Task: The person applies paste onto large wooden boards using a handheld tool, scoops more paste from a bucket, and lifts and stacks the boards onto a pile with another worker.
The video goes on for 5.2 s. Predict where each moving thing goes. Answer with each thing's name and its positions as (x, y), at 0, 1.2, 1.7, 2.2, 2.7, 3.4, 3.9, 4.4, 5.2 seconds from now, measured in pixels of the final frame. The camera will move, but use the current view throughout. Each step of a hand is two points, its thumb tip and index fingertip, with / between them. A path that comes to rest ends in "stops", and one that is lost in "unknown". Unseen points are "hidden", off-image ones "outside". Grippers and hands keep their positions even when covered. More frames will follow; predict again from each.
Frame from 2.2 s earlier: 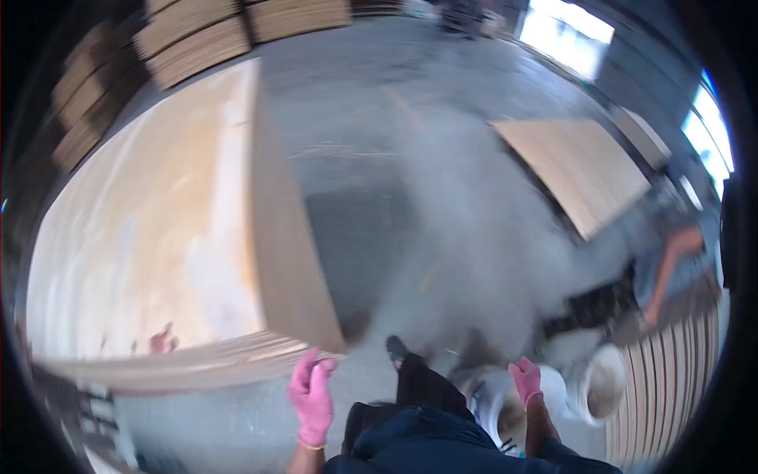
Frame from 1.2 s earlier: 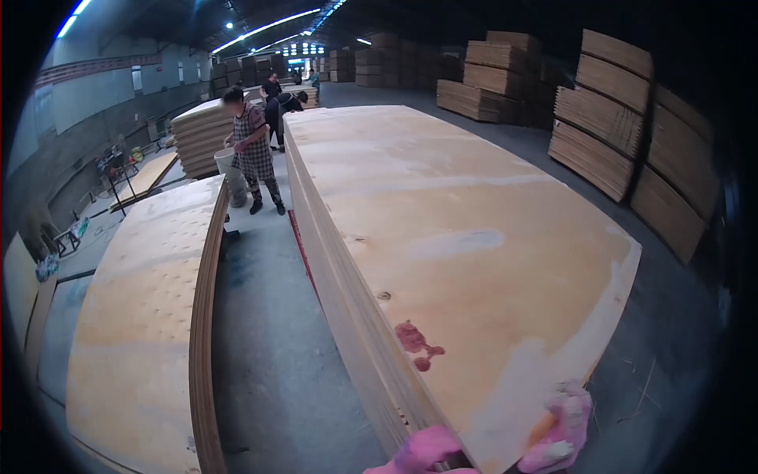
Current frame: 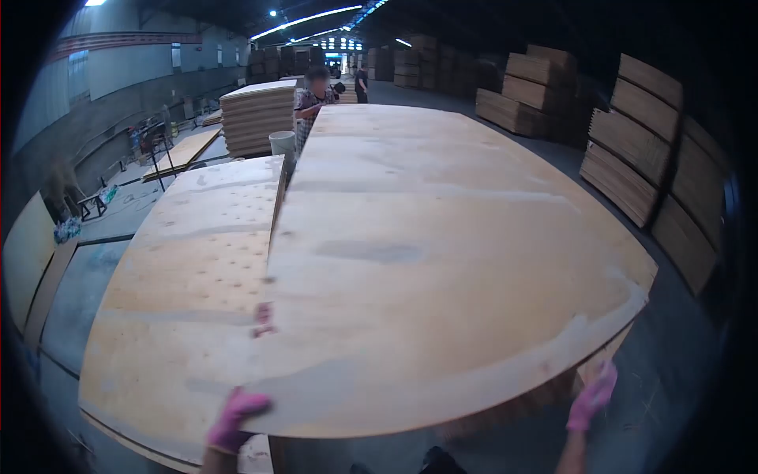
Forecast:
large plywood sheet: (397, 207) (231, 314) (158, 340) (164, 331) (180, 323) (181, 315) stops
left hand: (273, 423)/(264, 400) (299, 457)/(303, 455) outside (174, 462)/(177, 464) (178, 465)/(183, 468) outside outside outside outside

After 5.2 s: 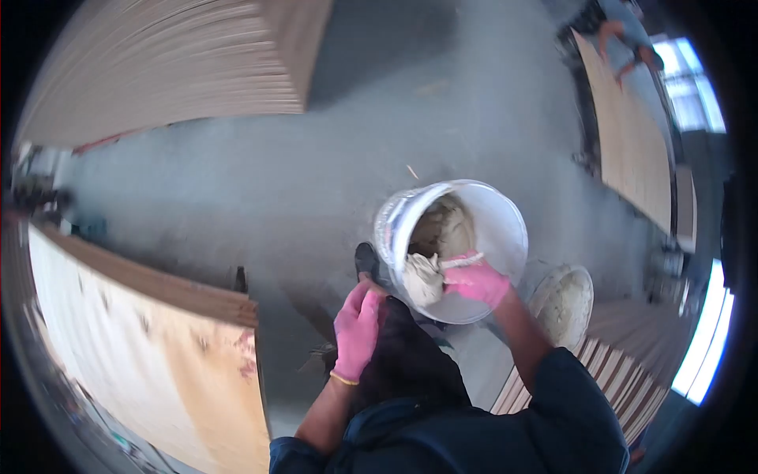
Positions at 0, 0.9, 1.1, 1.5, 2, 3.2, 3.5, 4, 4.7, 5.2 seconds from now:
putty scraper: (441, 268) outside outside outside (200, 453) outside outside (140, 445) (119, 406) (131, 429)
left hand: (373, 293)/(368, 284) outside outside outside (181, 454)/(168, 450) (155, 441)/(145, 436) (155, 440)/(145, 436) (110, 408)/(101, 400) (100, 396)/(91, 391) (93, 396)/(87, 390)
right hand: (447, 280)/(434, 273) outside outside outside (195, 452)/(192, 449) outside outside (140, 446)/(139, 443) (120, 411)/(120, 406) (131, 430)/(130, 426)

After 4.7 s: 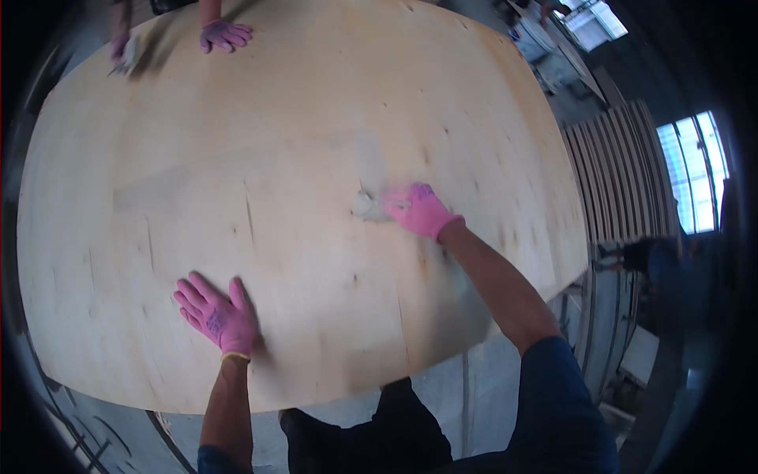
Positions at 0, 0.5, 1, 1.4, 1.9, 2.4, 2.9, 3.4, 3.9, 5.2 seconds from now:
putty scraper: (377, 204) (399, 315) (299, 406) (170, 334) (106, 207) (137, 401) (92, 394) (155, 384) (141, 390) (40, 336)
left hand: (232, 283)/(189, 277) (163, 358)/(140, 341) (163, 361)/(136, 345) (79, 333)/(62, 320) (65, 328)/(51, 318) (55, 349)/(45, 337) (54, 354)/(44, 344) (55, 353)/(45, 342) (56, 350)/(45, 340) (25, 310)/(23, 301)
right hand: (389, 211)/(385, 199) (402, 316)/(394, 304) (302, 409)/(301, 399) (177, 344)/(170, 322) (91, 200)/(114, 172) (142, 411)/(139, 401) (94, 398)/(92, 390) (149, 388)/(157, 379) (137, 391)/(141, 384) (41, 341)/(40, 333)

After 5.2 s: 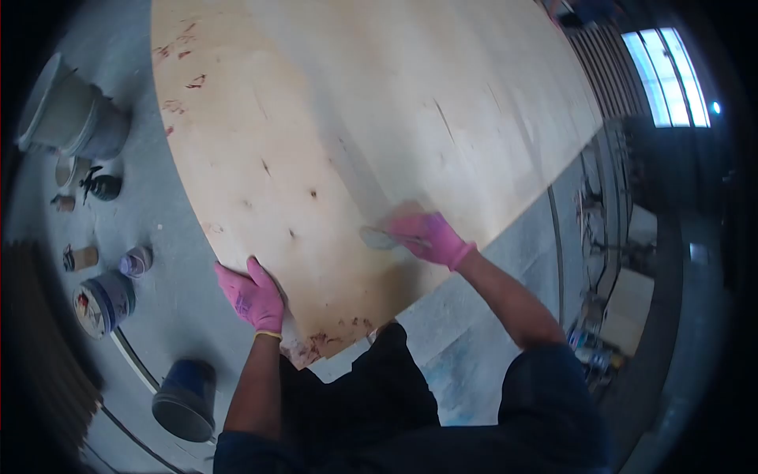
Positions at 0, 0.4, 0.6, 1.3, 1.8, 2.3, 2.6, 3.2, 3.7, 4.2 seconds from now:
putty scraper: (388, 237) (363, 322) (369, 310) (266, 328) (120, 48) hidden hidden hidden hidden hidden
left hand: (252, 260)/(220, 256) (221, 363)/(208, 350) (217, 400)/(209, 390) (109, 358)/(115, 356) unknown
right hand: (400, 242)/(390, 229) (368, 333)/(362, 315) (374, 310)/(373, 294) (267, 336)/(266, 323) (100, 70)/(118, 54) unknown

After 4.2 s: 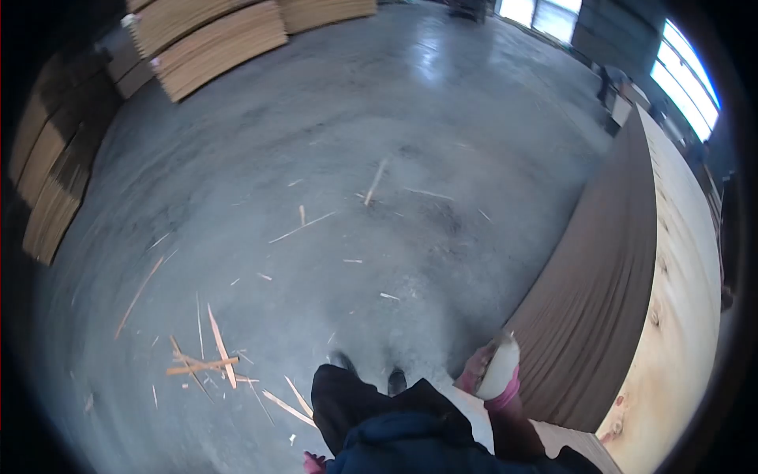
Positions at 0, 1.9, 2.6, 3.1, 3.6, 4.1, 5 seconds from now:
putty scraper: (499, 367) (641, 193) hidden hidden (677, 372) (669, 289) (674, 222)
left hand: (302, 447)/(312, 447) (564, 133)/(564, 135) (683, 242)/(690, 237) (681, 234)/(691, 233) (669, 191)/(672, 187) (670, 194)/(672, 189) (663, 164)/(667, 163)
right hand: (502, 338)/(482, 348) (643, 186)/(651, 205) unknown

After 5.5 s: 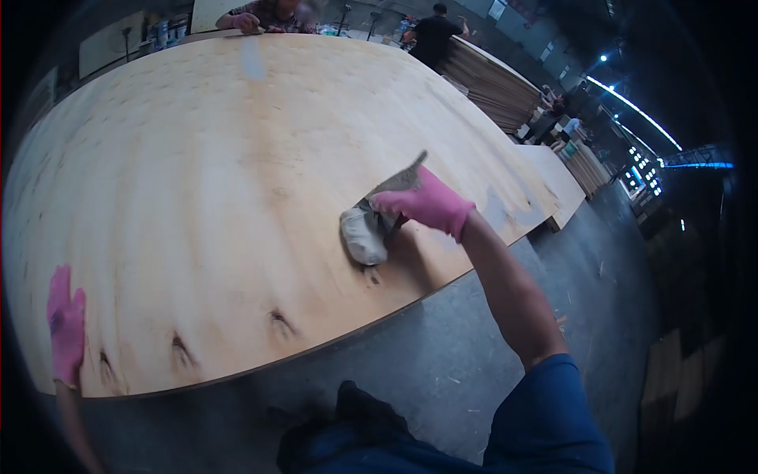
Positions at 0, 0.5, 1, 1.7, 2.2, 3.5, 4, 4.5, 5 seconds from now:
putty scraper: (379, 207) (337, 276) (274, 75) (289, 195) (170, 301) (53, 350) (128, 308) hidden (75, 121)
left hand: (74, 296)/(63, 269) (53, 280)/(46, 255) (36, 274)/(29, 255) (38, 259)/(32, 245) (45, 272)/(34, 247) unknown
right hand: (378, 205)/(377, 205) (334, 281)/(335, 281) (277, 68)/(279, 72) (295, 198)/(289, 192) (155, 306)/(178, 296) (51, 356)/(55, 343) (115, 296)/(136, 295) unknown

